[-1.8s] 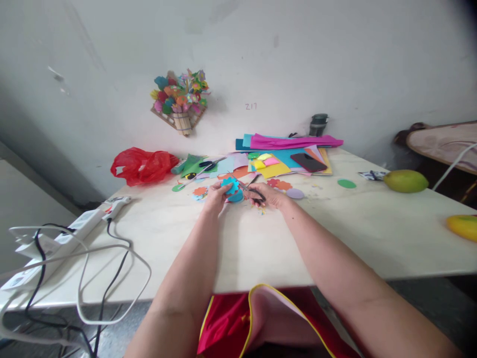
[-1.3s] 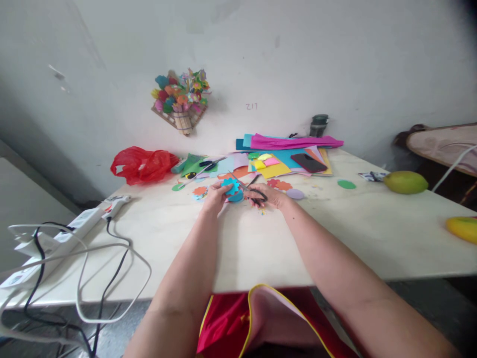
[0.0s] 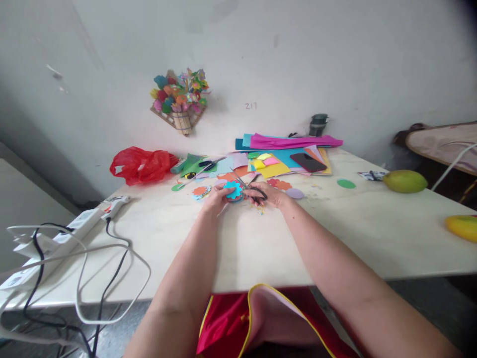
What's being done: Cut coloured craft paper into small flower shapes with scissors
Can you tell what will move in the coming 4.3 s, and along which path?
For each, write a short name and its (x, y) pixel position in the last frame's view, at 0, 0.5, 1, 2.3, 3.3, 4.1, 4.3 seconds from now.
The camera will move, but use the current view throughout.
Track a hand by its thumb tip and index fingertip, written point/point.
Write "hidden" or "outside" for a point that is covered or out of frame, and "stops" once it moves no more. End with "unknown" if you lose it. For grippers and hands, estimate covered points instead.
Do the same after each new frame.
blue paper flower: (233, 189) (235, 190) (239, 190) (240, 186) (239, 186) (243, 195) (239, 188)
black-handled scissors: (250, 188) (250, 186) (252, 182) (259, 181) (253, 179) stops
left hand: (236, 189)/(234, 188) (238, 191)/(237, 191) (240, 192)/(240, 190) (239, 186)/(236, 190) (242, 190)/(241, 188) (244, 196)/(244, 194) (241, 191)/(239, 189)
right hand: (241, 193)/(248, 196) (243, 194)/(247, 192) (243, 189)/(247, 184) (250, 181)/(254, 178) (244, 188)/(248, 180) stops

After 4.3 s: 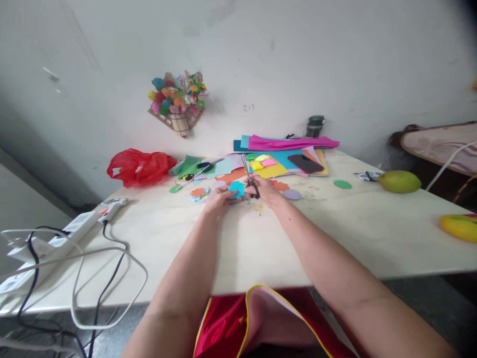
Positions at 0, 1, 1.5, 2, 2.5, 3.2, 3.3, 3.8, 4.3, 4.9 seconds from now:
blue paper flower: (237, 189) (227, 180) (228, 181) (229, 183) stops
black-handled scissors: (251, 181) (244, 189) stops
left hand: (239, 192)/(237, 190) (231, 183)/(228, 184) (230, 184)/(229, 184) (231, 185)/(228, 186) stops
right hand: (242, 190)/(246, 183) (237, 192)/(242, 197) stops

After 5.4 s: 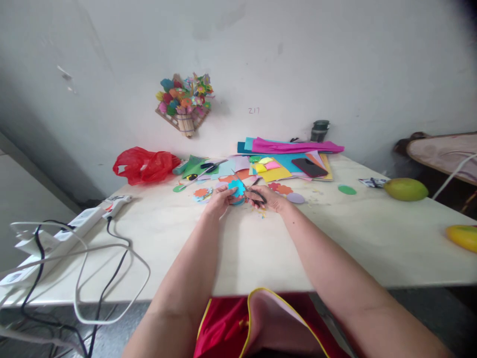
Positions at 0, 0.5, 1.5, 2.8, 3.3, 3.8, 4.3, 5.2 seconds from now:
right hand: (242, 196)/(247, 199) (242, 196)/(247, 199) (242, 199)/(248, 201) (241, 201)/(248, 200) (241, 201)/(249, 200) (240, 199)/(247, 199) (245, 193)/(248, 189) (246, 191)/(250, 183)

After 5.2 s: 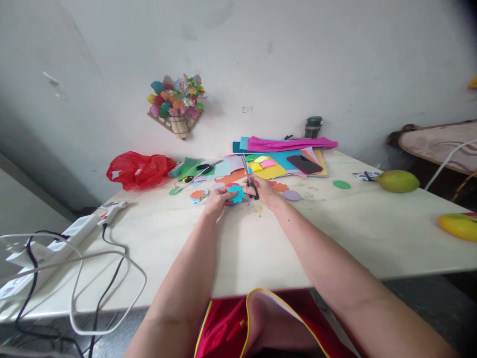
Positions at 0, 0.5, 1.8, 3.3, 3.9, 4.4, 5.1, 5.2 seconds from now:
blue paper flower: (236, 193) (238, 192) (232, 187) (227, 184) stops
black-handled scissors: (250, 183) (252, 181) (249, 183) (244, 192) stops
left hand: (238, 192)/(234, 194) (233, 189)/(233, 190) (235, 188)/(233, 189) (230, 183)/(225, 188) stops
right hand: (241, 191)/(245, 183) (242, 188)/(247, 180) (242, 192)/(245, 188) (235, 194)/(242, 199) stops

